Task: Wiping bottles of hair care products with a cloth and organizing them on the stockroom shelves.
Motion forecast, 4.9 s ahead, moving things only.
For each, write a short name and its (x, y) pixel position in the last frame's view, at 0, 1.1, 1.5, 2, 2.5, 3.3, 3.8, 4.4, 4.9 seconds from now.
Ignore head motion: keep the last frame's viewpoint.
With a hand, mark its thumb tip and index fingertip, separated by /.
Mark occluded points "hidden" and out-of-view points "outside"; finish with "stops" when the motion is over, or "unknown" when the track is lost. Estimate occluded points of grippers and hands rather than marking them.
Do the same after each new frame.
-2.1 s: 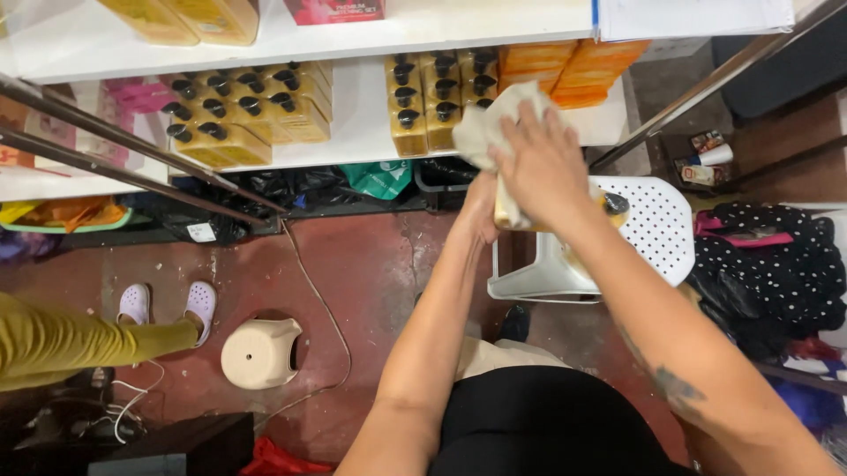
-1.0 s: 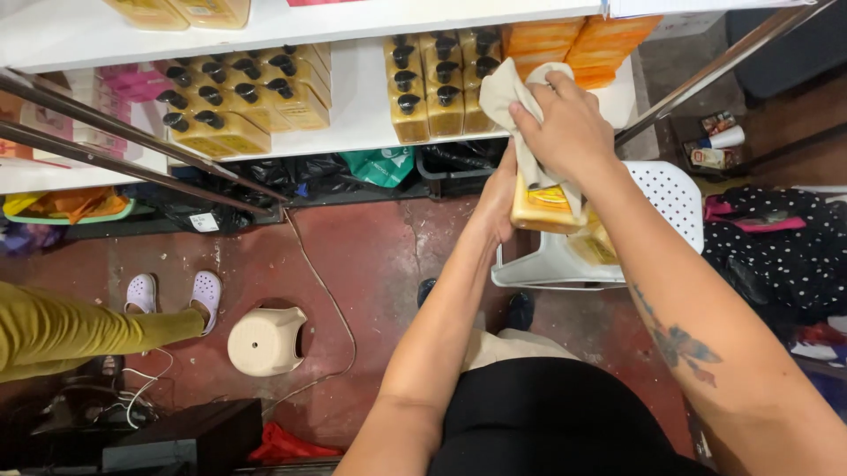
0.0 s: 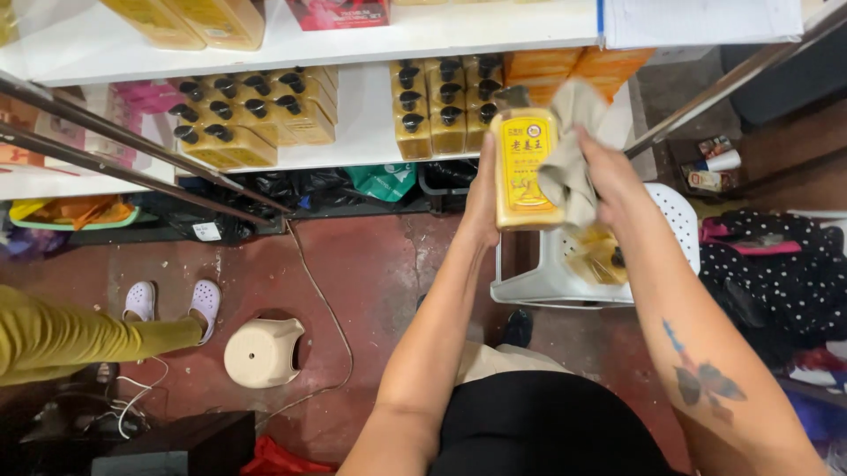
beige cloth: (572, 152) (506, 160) (496, 83) (480, 159) (461, 59) (440, 23) (511, 45) (638, 195) (632, 209)
yellow pump bottle: (527, 164) (500, 137) (503, 161) (440, 114) outside outside outside stops
left hand: (487, 139)/(523, 143) (458, 127)/(510, 121) (467, 129)/(516, 131) (400, 100)/(448, 103) (416, 25)/outside (407, 5)/outside (424, 32)/(391, 20) (610, 164)/(628, 122) (610, 178)/(627, 144)
right hand: (577, 128)/(556, 135) (495, 188)/(512, 148) (485, 92)/(515, 44) (461, 162)/(464, 146) (443, 56)/(481, 1) (434, 18)/outside (502, 25)/outside (645, 205)/(660, 166) (638, 218)/(639, 186)

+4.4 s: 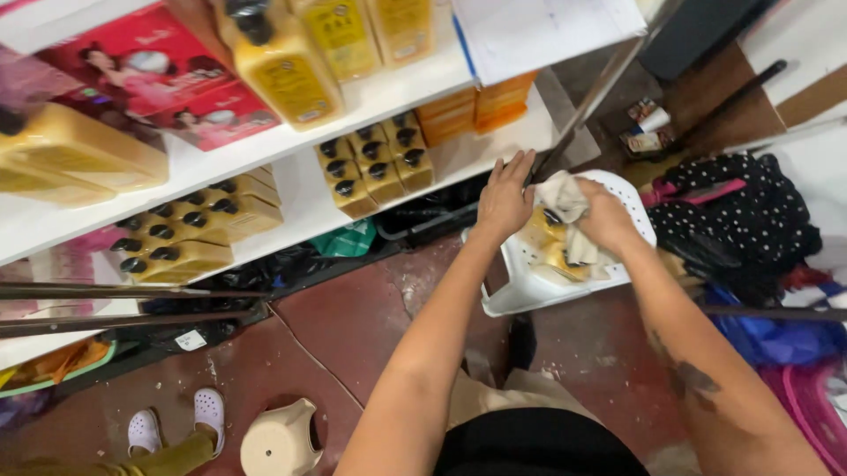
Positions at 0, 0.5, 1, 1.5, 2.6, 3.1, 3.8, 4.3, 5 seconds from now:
beige cloth: (566, 209) (567, 221) (605, 167) (575, 148) (409, 247) (441, 253) (442, 258) (462, 204) (478, 236)
yellow pump bottle: (541, 227) (558, 230) (579, 183) (553, 221) (445, 272) (456, 235) (458, 228) (461, 253) (426, 197)
left hand: (530, 190)/(531, 150) (539, 197)/(542, 163) (547, 165)/(537, 160) (519, 184)/(555, 189) (397, 232)/(439, 219) (412, 210)/(456, 203) (414, 200)/(460, 194) (433, 211)/(460, 204) (418, 188)/(409, 189)
right hand: (575, 217)/(575, 178) (575, 228)/(566, 198) (601, 165)/(604, 142) (558, 148)/(551, 129) (401, 236)/(398, 190) (434, 264)/(437, 222) (436, 285)/(439, 243) (456, 183)/(473, 178) (459, 241)/(478, 214)

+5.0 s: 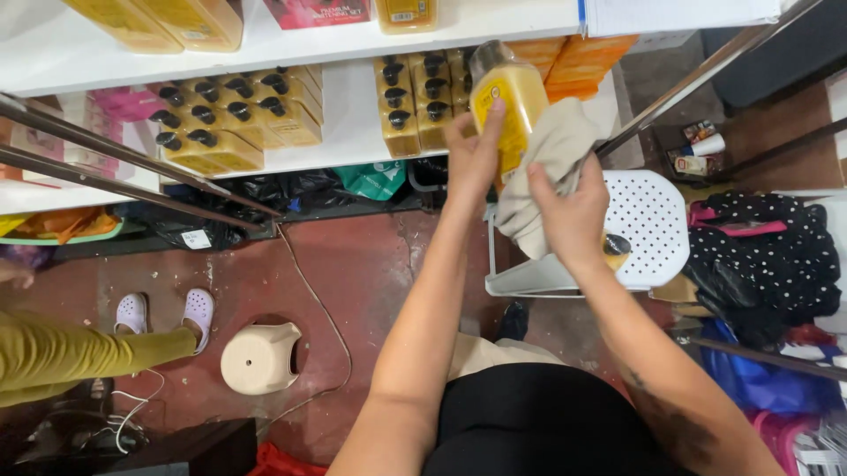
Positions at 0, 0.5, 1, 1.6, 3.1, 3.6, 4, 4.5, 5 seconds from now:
beige cloth: (549, 169) (548, 153) (497, 106) (499, 176) (497, 152) (524, 121) (535, 47) outside outside
yellow pump bottle: (511, 112) (492, 151) (507, 154) (491, 138) (511, 140) (492, 119) (505, 3) outside outside
left hand: (497, 107)/(478, 116) (452, 123)/(506, 132) (474, 119)/(512, 111) (448, 119)/(492, 113) (482, 137)/(500, 131) (461, 87)/(486, 99) (465, 14)/(473, 10) outside (421, 0)/outside
right hand: (530, 169)/(555, 148) (562, 159)/(558, 113) (484, 139)/(500, 70) (495, 218)/(506, 161) (496, 186)/(510, 137) (515, 109)/(525, 86) (467, 72)/(489, 36) outside (454, 2)/outside

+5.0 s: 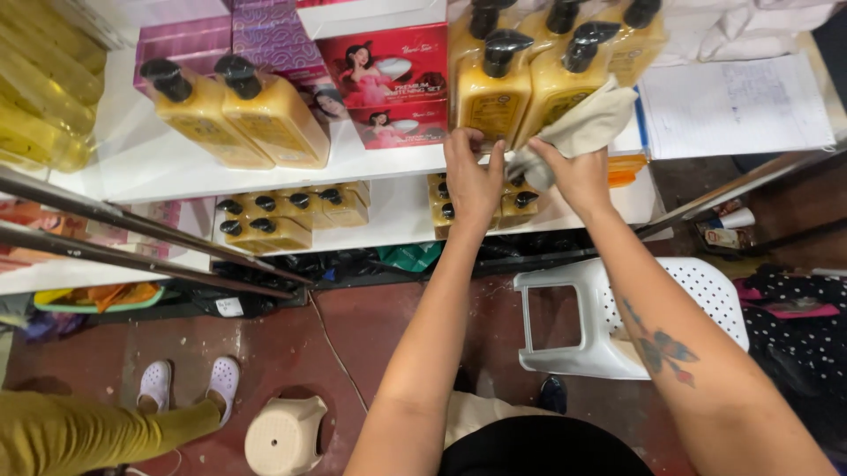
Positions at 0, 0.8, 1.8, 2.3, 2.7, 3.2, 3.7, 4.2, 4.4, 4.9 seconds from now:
beige cloth: (582, 130) (705, 323) (745, 256) (624, 283) (609, 242) (612, 233) (640, 305) (615, 275) (685, 251) (629, 232)
yellow pump bottle: outside outside outside (732, 353) (720, 381) (697, 357) (797, 396) (761, 367) (742, 364) (768, 388)
left hand: (502, 143)/(479, 136) (665, 292)/(663, 250) (690, 299)/(737, 329) (597, 266)/(623, 260) (589, 259)/(626, 271) (581, 247)/(601, 243) (590, 223)/(599, 221) (582, 231)/(616, 224) (561, 227)/(622, 240) (590, 241)/(636, 249)
right hand: (532, 144)/(554, 123) (698, 337)/(716, 313) (748, 268)/(731, 249) (612, 326)/(624, 271) (604, 280)/(629, 258) (599, 263)/(638, 221) (668, 269)/(630, 259) (640, 312)/(660, 260) (694, 308)/(716, 246) (621, 223)/(646, 185)

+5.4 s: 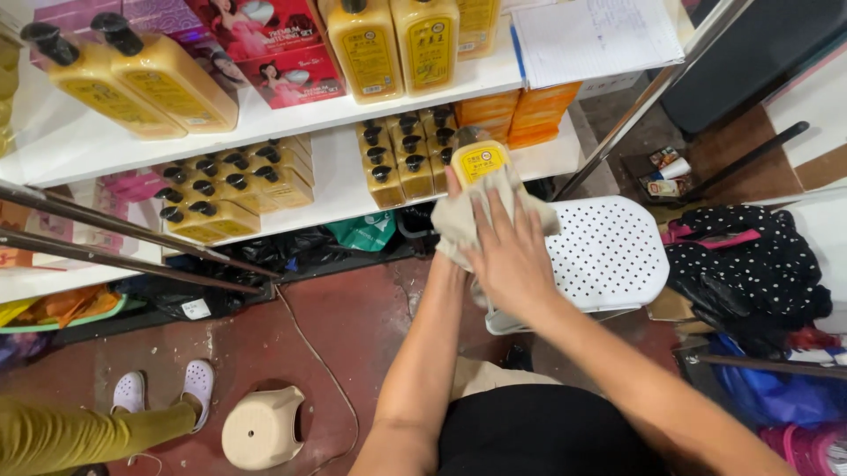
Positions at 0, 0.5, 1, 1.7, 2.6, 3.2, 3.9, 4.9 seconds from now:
beige cloth: (479, 218) (512, 169) (485, 167) (494, 220) (620, 9) (614, 14) stops
yellow pump bottle: (484, 185) (489, 174) (480, 159) (461, 136) (508, 28) (505, 24) (495, 49) (442, 54)
left hand: (450, 177)/(494, 163) (462, 151)/(503, 146) (463, 154)/(484, 135) (451, 137)/(450, 119) (507, 59)/(469, 23) (501, 53)/(465, 25) (449, 87)/(406, 58) (440, 89)/(397, 39)
right hand: (464, 247)/(480, 200) (504, 149)/(519, 140) (441, 156)/(469, 123) (472, 196)/(473, 182) (608, 16)/outside (528, 60)/outside (495, 75)/(502, 24) (438, 72)/(470, 25)

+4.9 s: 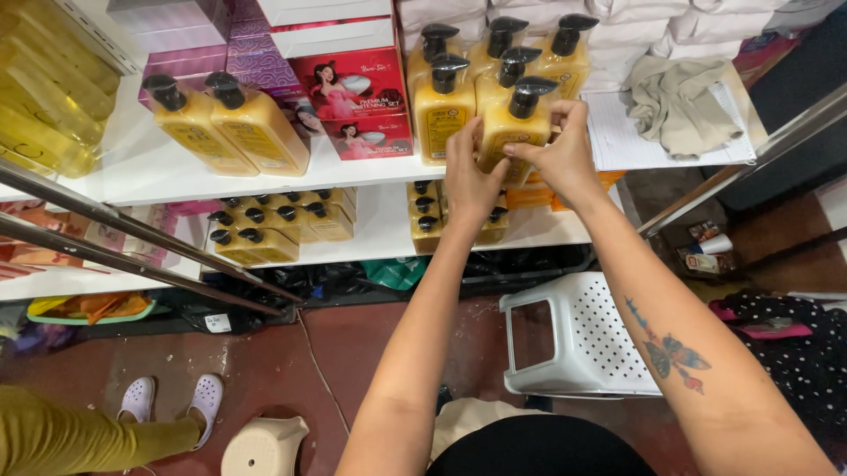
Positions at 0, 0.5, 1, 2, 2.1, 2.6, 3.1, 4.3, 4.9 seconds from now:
yellow pump bottle: (443, 114) (443, 114) (443, 114) (443, 114) (443, 114) (443, 114) (467, 132) (439, 301) (366, 292)
yellow pump bottle: (498, 90) (498, 90) (504, 113) (427, 206) (425, 209) (400, 218) (414, 220) (436, 284) (370, 273)
yellow pump bottle: (513, 132) (481, 132) (433, 169) hidden hidden hidden hidden hidden (372, 261)
left hand: (506, 163)/(474, 115) (491, 166)/(444, 117) (451, 174)/(430, 157) (386, 194)/(432, 187) (387, 201)/(432, 197) (365, 211)/(407, 206) (383, 215)/(418, 211) (407, 282)/(438, 280) (346, 262)/(374, 263)
right hand: (507, 148)/(544, 109) (485, 149)/(504, 100) (493, 129)/(530, 105) (427, 179)/(450, 176) (424, 181)/(447, 180) (455, 134)/(490, 105) (470, 137)/(505, 118) (428, 309)/(438, 270) (351, 305)/(385, 256)

